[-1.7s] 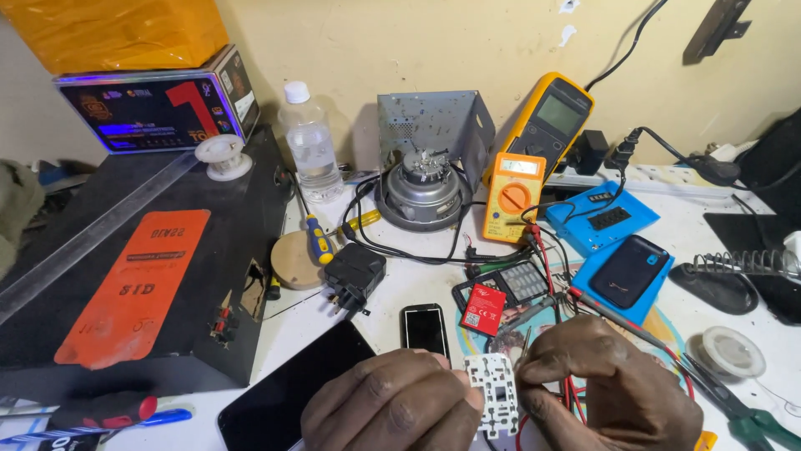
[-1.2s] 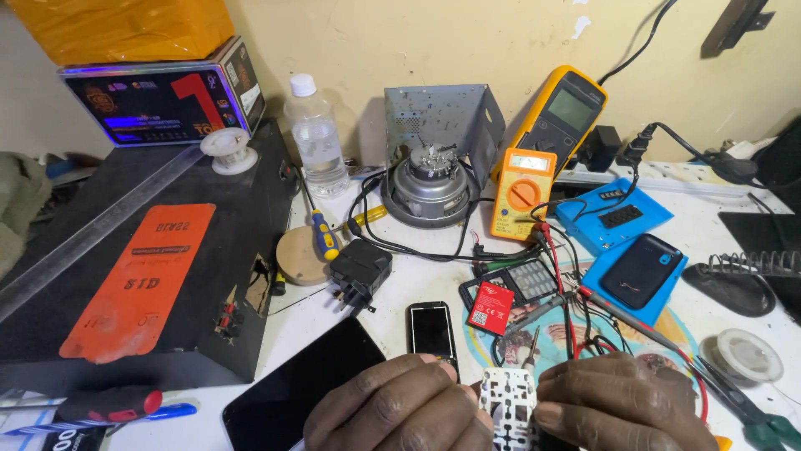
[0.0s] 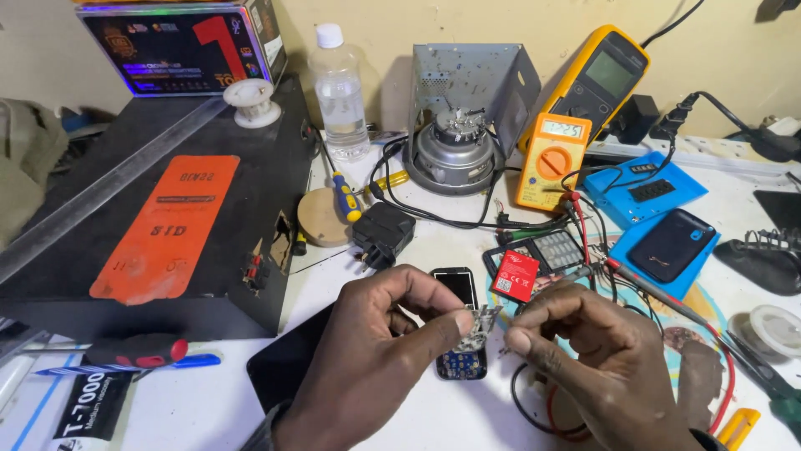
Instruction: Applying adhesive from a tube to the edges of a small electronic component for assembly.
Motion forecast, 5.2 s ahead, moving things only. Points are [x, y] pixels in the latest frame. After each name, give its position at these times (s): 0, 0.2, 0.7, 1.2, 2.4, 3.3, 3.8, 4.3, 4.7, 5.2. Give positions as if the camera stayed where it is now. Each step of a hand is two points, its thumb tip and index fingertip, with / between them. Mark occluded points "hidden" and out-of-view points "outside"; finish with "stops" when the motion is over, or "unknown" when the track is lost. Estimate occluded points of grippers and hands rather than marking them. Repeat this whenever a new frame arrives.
white keypad dome sheet: [477, 327] [477, 349] [495, 347] hidden [458, 439] [458, 439] [458, 439] [458, 439] hidden hidden
black and white T-7000 glue tube: [88, 411] [88, 411] [88, 411] [88, 411] [149, 383] [579, 274] [623, 278] [729, 248] [671, 254] [614, 302]
blue ballpoint pen: [125, 366] [125, 366] [125, 366] [125, 366] [185, 421] outside outside stops
left hand: [467, 319]/[462, 321] [468, 328]/[460, 326] [487, 333]/[485, 326] [417, 269]/[406, 285] [178, 414]/[193, 382] [512, 262]/[492, 275] [532, 257]/[520, 332] [439, 235]/[409, 257] [577, 309]/[581, 279] [626, 332]/[626, 249]
right hand: [516, 340]/[520, 332] [498, 347]/[493, 308] [506, 329]/[508, 331] [518, 311]/[519, 298] [562, 330]/[511, 296] [612, 250]/[601, 255] [607, 269]/[564, 255] [668, 233]/[639, 248] [678, 233]/[658, 235] [615, 257]/[590, 271]

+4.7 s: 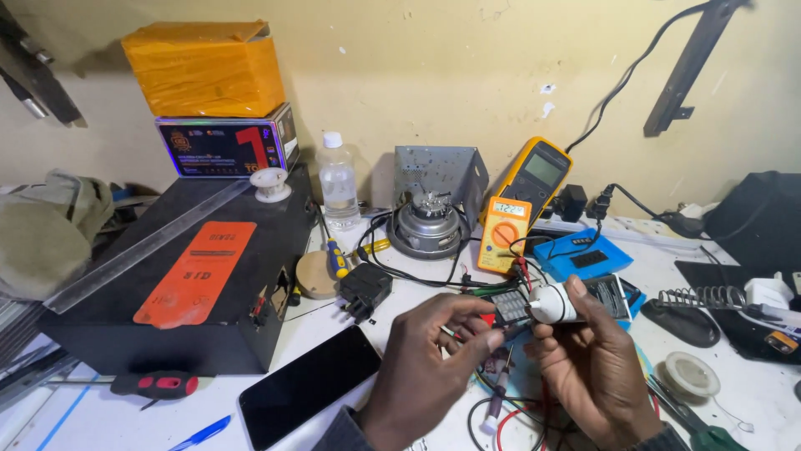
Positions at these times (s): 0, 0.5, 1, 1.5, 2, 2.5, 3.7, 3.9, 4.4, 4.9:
black and white T-7000 glue tube: [576, 301] [520, 328] [466, 321] [491, 333] [504, 347] [488, 350] [483, 383] [492, 385] [499, 385] [501, 385]
left hand: [493, 333]/[497, 311] [510, 339]/[511, 284] [497, 335]/[466, 291] [524, 352]/[488, 304] [522, 363]/[498, 323] [523, 366]/[492, 321] [501, 317]/[515, 345] [506, 319]/[513, 343] [515, 338]/[510, 339] [503, 321]/[496, 340]
right hand: [575, 283]/[566, 286] [531, 301]/[515, 312] [513, 320]/[509, 340] [522, 334]/[517, 319] [530, 334]/[536, 344] [595, 299]/[592, 315] [536, 310]/[531, 331] [555, 294]/[556, 309] [552, 335]/[538, 322] [524, 318]/[526, 327]

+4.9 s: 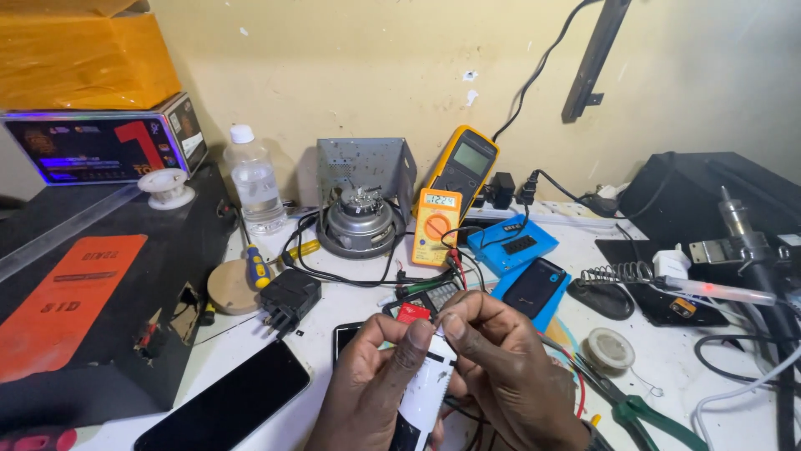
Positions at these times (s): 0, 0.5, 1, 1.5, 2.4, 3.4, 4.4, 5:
black and white T-7000 glue tube: [422, 401] [309, 341] [294, 343] [356, 351] [393, 364] [392, 381] [413, 370] [409, 381]
yellow-handled brush: [595, 422] [578, 436] [562, 449] [568, 315] [437, 303] [450, 312] [503, 277] [426, 318]
left hand: [428, 325]/[425, 344] [287, 257]/[313, 274] [340, 284]/[324, 271] [398, 334]/[381, 321] [430, 381]/[416, 367] [449, 388]/[422, 375] [455, 353]/[445, 342] [450, 376]/[437, 365]
right hand: [450, 319]/[454, 328] [475, 301]/[472, 295] [537, 385]/[526, 408] [575, 352]/[567, 329] [472, 270]/[488, 316] [473, 273]/[484, 318] [518, 260]/[522, 305] [464, 273]/[480, 312]

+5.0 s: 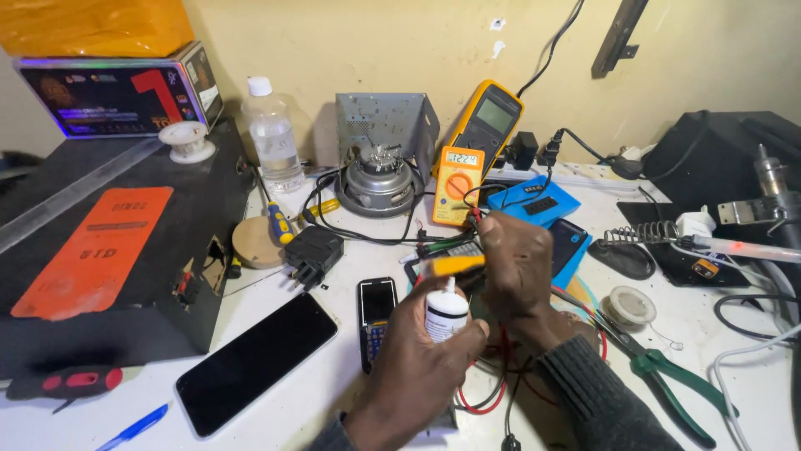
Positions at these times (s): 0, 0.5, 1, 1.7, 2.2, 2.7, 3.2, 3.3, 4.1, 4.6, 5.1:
black and white T-7000 glue tube: [444, 326] [458, 330] [457, 327] [445, 322] [431, 305] [422, 321] [429, 318] [432, 316] [439, 320] [428, 335] [432, 333]
yellow-handled brush: [466, 264] [478, 252] [477, 251] [514, 255] [583, 206] [462, 365] [522, 259] [550, 241] [551, 236] [495, 269] [522, 252]
left hand: [485, 322]/[473, 311] [502, 331]/[477, 321] [505, 329]/[475, 327] [501, 308]/[479, 310] [470, 304]/[435, 290] [397, 328]/[407, 297] [398, 324]/[423, 299] [392, 326]/[425, 290] [474, 356]/[482, 282] [458, 374]/[472, 284] [458, 370]/[488, 289]
right hand: [501, 222]/[514, 262] [510, 218]/[526, 258] [503, 219]/[517, 259] [527, 211]/[542, 262] [566, 234]/[490, 224] [482, 331]/[447, 304] [504, 255]/[498, 260] [519, 236]/[519, 249] [466, 284]/[465, 278] [477, 262]/[471, 279] [458, 291]/[465, 295]

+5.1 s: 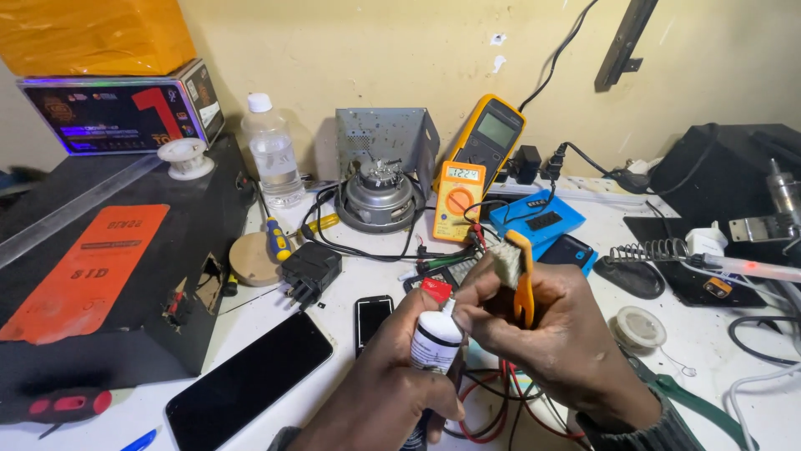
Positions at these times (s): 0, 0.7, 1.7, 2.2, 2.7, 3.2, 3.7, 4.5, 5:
white keypad dome sheet: outside outside outside outside outside outside outside [379, 408] [375, 339]
black and white T-7000 glue tube: [429, 361] [431, 348] [417, 322] [341, 285] [312, 290] [456, 270] [524, 269] [531, 277] [508, 296]
yellow-handled brush: [522, 278] [559, 298] [552, 243] [491, 274] outside [466, 450] [466, 450] [466, 450] hidden
left hand: [456, 403]/[488, 313] [442, 383]/[446, 333] [392, 349]/[404, 305] [366, 295]/[357, 258] [295, 239]/[297, 230] [397, 284]/[399, 263] [368, 439]/[403, 432] [401, 414]/[393, 390] [384, 341]/[394, 320]
right hand: [456, 316]/[464, 320] [461, 320]/[458, 308] [484, 283]/[490, 279] [497, 278]/[488, 289] [460, 429]/[449, 419] [495, 297]/[496, 294] [547, 252]/[532, 260] [541, 259]/[524, 278] [484, 290]/[459, 293]

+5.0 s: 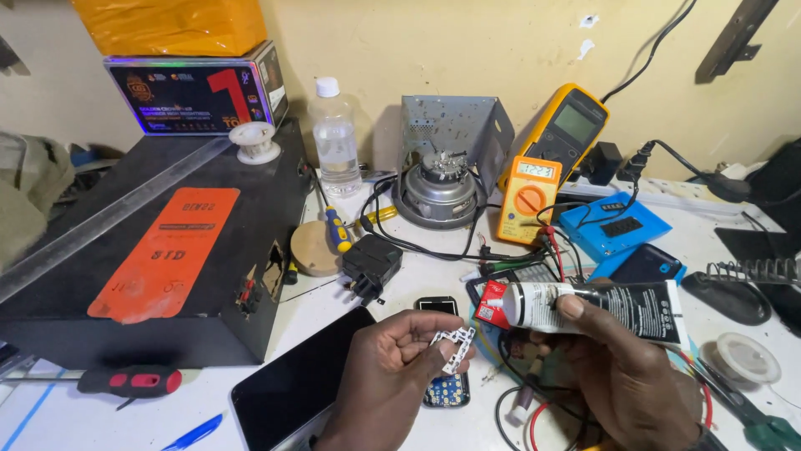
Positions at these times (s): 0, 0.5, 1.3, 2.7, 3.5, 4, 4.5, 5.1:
white keypad dome sheet: [453, 347] [449, 333] [443, 334] [447, 327] stops
black and white T-7000 glue tube: [595, 309] [597, 320] [574, 326] [579, 379] [544, 399] [543, 396] [535, 396] [582, 401]
left hand: [453, 347]/[463, 324] [439, 340]/[455, 305] [447, 349]/[454, 306] [431, 333]/[449, 295] stops
right hand: [566, 301]/[533, 301] [550, 309]/[548, 288] [561, 314]/[564, 297] [523, 372]/[528, 345] [538, 370]/[527, 366] [568, 401]/[570, 346] [534, 391]/[524, 360] [525, 395]/[554, 388]

